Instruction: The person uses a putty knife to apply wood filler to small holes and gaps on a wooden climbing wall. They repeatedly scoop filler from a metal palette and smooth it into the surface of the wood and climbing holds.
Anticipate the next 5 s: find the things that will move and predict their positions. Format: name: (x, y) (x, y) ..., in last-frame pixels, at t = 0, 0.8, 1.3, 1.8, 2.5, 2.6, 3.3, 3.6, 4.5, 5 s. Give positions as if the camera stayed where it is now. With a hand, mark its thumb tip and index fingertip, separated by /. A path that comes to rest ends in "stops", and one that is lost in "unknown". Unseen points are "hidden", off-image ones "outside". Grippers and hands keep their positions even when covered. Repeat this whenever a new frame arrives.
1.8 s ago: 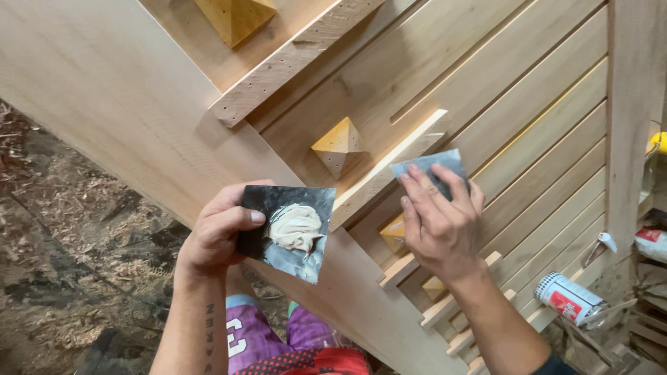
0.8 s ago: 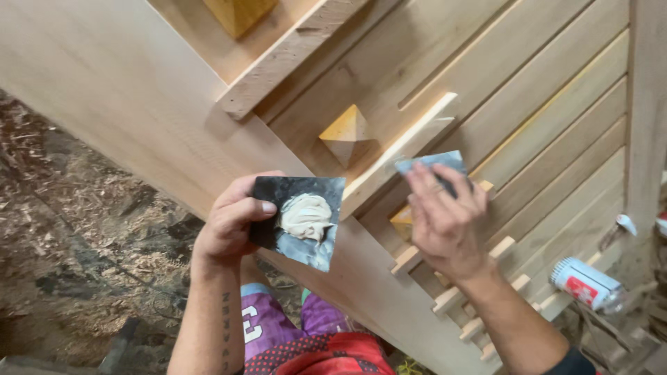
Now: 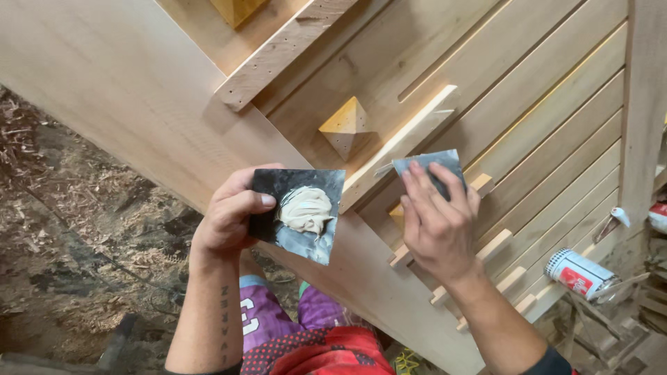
metal palette with wood filler: (298, 211) (299, 207) (305, 208) (305, 204) (291, 196) (301, 197) (365, 258) (419, 359) outside outside
flat metal putty scraper: (431, 173) (403, 198) (390, 193) (401, 192) (377, 204) (385, 210) (424, 316) outside outside outside
left hand: (262, 200)/(288, 176) (262, 196)/(287, 170) (271, 199)/(297, 179) (271, 195)/(298, 175) (258, 190)/(289, 163) (263, 189)/(291, 162) (337, 264)/(355, 233) (393, 368)/(418, 327) outside outside/(440, 359)
right hand: (399, 201)/(397, 174) (381, 225)/(375, 194) (365, 227)/(361, 201) (371, 217)/(372, 186) (361, 235)/(356, 211) (369, 231)/(365, 202) (438, 335)/(427, 295) outside outside outside

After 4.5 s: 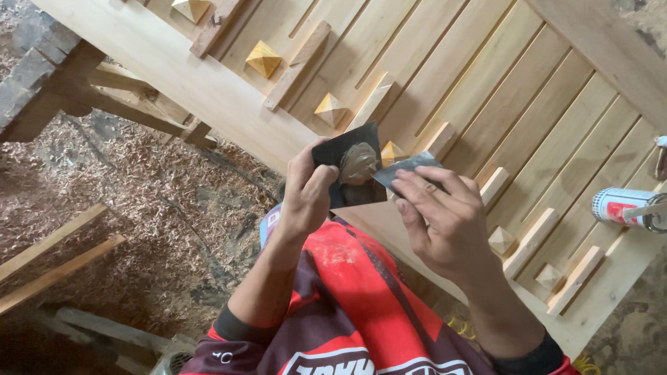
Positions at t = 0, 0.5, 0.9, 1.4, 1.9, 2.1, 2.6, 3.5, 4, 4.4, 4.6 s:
metal palette with wood filler: (351, 166) (332, 162) (268, 135) (282, 132) (284, 135) (284, 135) (286, 135) (280, 130) (285, 131) (273, 148) (286, 156)
flat metal putty scraper: (409, 173) (369, 194) (375, 169) (379, 114) (375, 113) (378, 115) (375, 114) (378, 116) (375, 117) (339, 99) (325, 101)
left hand: (331, 169)/(344, 149) (313, 161)/(323, 148) (251, 139)/(264, 124) (264, 123)/(281, 116) (268, 125)/(287, 123) (268, 126)/(286, 124) (269, 126)/(287, 124) (261, 125)/(276, 115) (265, 127)/(278, 115) (263, 159)/(269, 142) (274, 165)/(282, 149)
right hand: (400, 203)/(397, 183) (375, 205)/(369, 194) (388, 162)/(377, 155) (383, 116)/(384, 112) (375, 119)/(378, 113) (384, 120)/(386, 118) (378, 117)/(379, 114) (372, 137)/(367, 126) (371, 139)/(366, 129) (347, 120)/(336, 112) (331, 123)/(320, 117)

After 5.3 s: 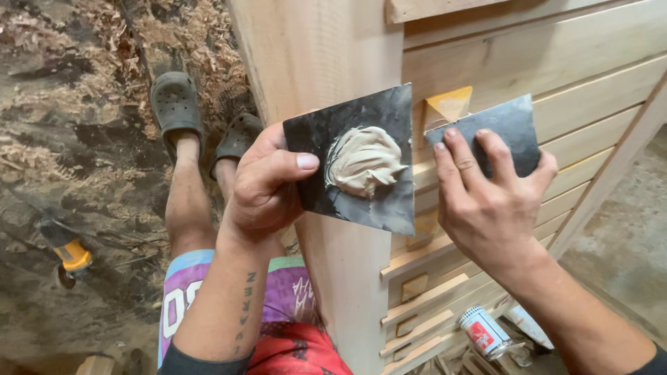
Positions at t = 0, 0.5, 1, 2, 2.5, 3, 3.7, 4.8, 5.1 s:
metal palette with wood filler: (355, 160) (365, 166) (366, 170) (365, 174) (369, 177) (363, 171) (383, 218) (597, 202) (551, 223)
flat metal putty scraper: (488, 135) (489, 144) (483, 148) (501, 161) (490, 149) (483, 156) (468, 262) (376, 212) (451, 266)
left hand: (304, 158)/(347, 129) (318, 163)/(358, 137) (322, 167)/(361, 144) (320, 168)/(360, 147) (325, 171)/(366, 149) (319, 168)/(360, 146) (366, 230)/(385, 178) (658, 196)/(609, 176) (589, 209)/(557, 203)
right hand: (452, 169)/(445, 145) (452, 168)/(454, 134) (444, 179)/(441, 149) (464, 182)/(464, 154) (456, 168)/(457, 140) (455, 192)/(448, 157) (454, 295)/(466, 260) (380, 231)/(385, 207) (453, 284)/(448, 259)

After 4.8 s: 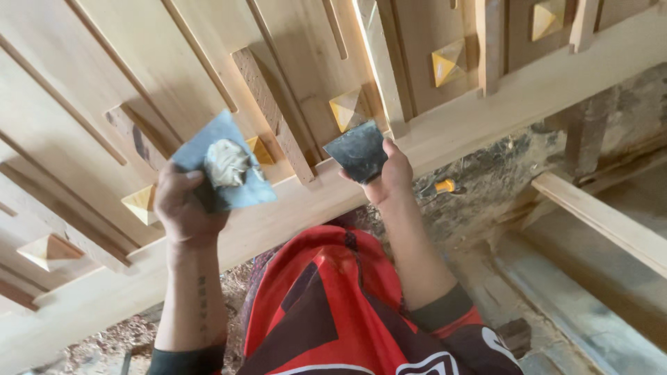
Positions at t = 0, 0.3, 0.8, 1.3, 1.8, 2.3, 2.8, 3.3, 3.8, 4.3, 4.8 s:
metal palette with wood filler: (223, 165) (266, 145) (263, 145) (265, 154) (242, 143) (222, 126) (224, 116) (229, 121) (221, 116) (239, 127) (172, 146)
flat metal putty scraper: (357, 152) (362, 158) (308, 187) (335, 177) (359, 150) (374, 106) (370, 119) (379, 110) (393, 114) (355, 124) (245, 162)
left hand: (192, 176)/(211, 139) (235, 150)/(257, 127) (235, 150)/(253, 129) (235, 157)/(256, 142) (218, 149)/(231, 133) (195, 134)/(209, 116) (197, 127)/(209, 114) (200, 131)/(213, 112) (194, 126)/(210, 109) (209, 131)/(216, 112) (142, 159)/(148, 140)
right hand: (388, 141)/(364, 134) (387, 155)/(373, 141) (312, 210)/(314, 179) (323, 205)/(317, 178) (369, 151)/(359, 144) (382, 108)/(381, 101) (376, 126)/(376, 116) (370, 123)/(379, 108) (406, 105)/(400, 100) (369, 119)/(359, 101) (255, 184)/(238, 150)

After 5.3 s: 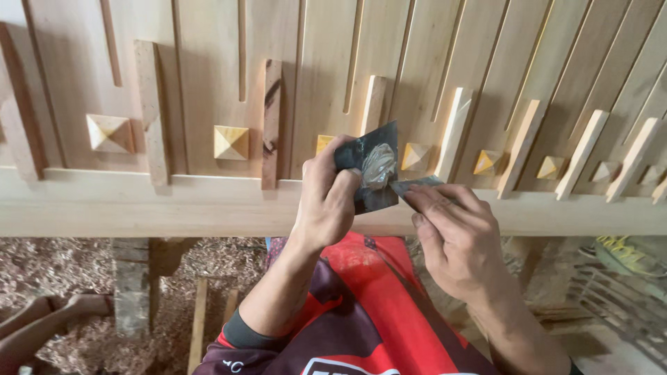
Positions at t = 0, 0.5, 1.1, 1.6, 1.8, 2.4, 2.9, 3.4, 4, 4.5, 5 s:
metal palette with wood filler: (371, 168) (357, 163) (255, 178) (257, 181) (255, 182) (256, 179) (255, 182) (257, 181) stops
flat metal putty scraper: (417, 189) (391, 174) (353, 184) (322, 168) (323, 160) (325, 165) (330, 159) (328, 168) (329, 136) (326, 128) (327, 115)
left hand: (351, 170)/(364, 155) (338, 168)/(344, 149) (246, 193)/(246, 171) (245, 197)/(245, 172) (244, 196)/(245, 174) (244, 194)/(245, 172) (244, 195)/(246, 169) (243, 194)/(245, 170) (242, 192)/(246, 166) stops
right hand: (418, 214)/(410, 192) (396, 202)/(384, 184) (364, 184)/(354, 181) (327, 192)/(315, 181) (328, 185)/(314, 176) (328, 187)/(313, 174) (336, 180)/(322, 173) (329, 190)/(317, 180) (330, 160)/(318, 149) (326, 154)/(312, 141) (325, 137)/(315, 123)

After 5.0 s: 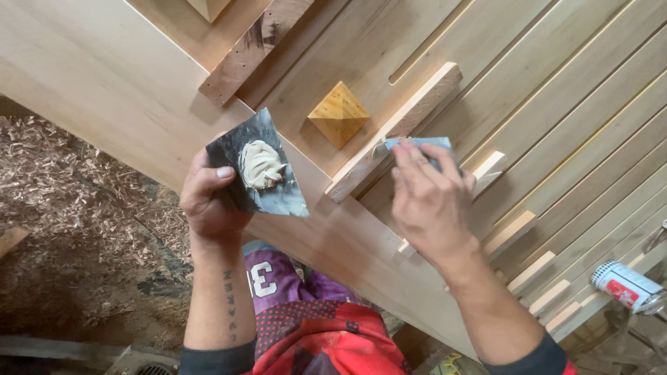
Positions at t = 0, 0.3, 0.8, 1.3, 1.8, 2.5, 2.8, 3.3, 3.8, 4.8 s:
metal palette with wood filler: (256, 166) (256, 162) (252, 156) (247, 159) (248, 162) (246, 158) (246, 159) (244, 160) (240, 157) (227, 158)
flat metal putty scraper: (422, 154) (403, 173) (457, 126) (439, 138) (483, 97) (471, 114) (511, 84) (507, 79) (515, 68) (491, 76)
left hand: (220, 169)/(243, 131) (218, 167)/(241, 125) (213, 160)/(238, 123) (212, 161)/(232, 122) (211, 159)/(236, 127) (209, 157)/(228, 119) (210, 157)/(234, 124) (208, 158)/(229, 123) (204, 156)/(226, 120) (194, 158)/(215, 120)
right hand: (396, 176)/(395, 150) (379, 193)/(375, 168) (422, 152)/(416, 131) (407, 154)/(409, 130) (447, 118)/(445, 98) (437, 132)/(438, 108) (470, 107)/(474, 81) (470, 99)/(475, 70) (470, 91)/(476, 60) (453, 96)/(451, 71)

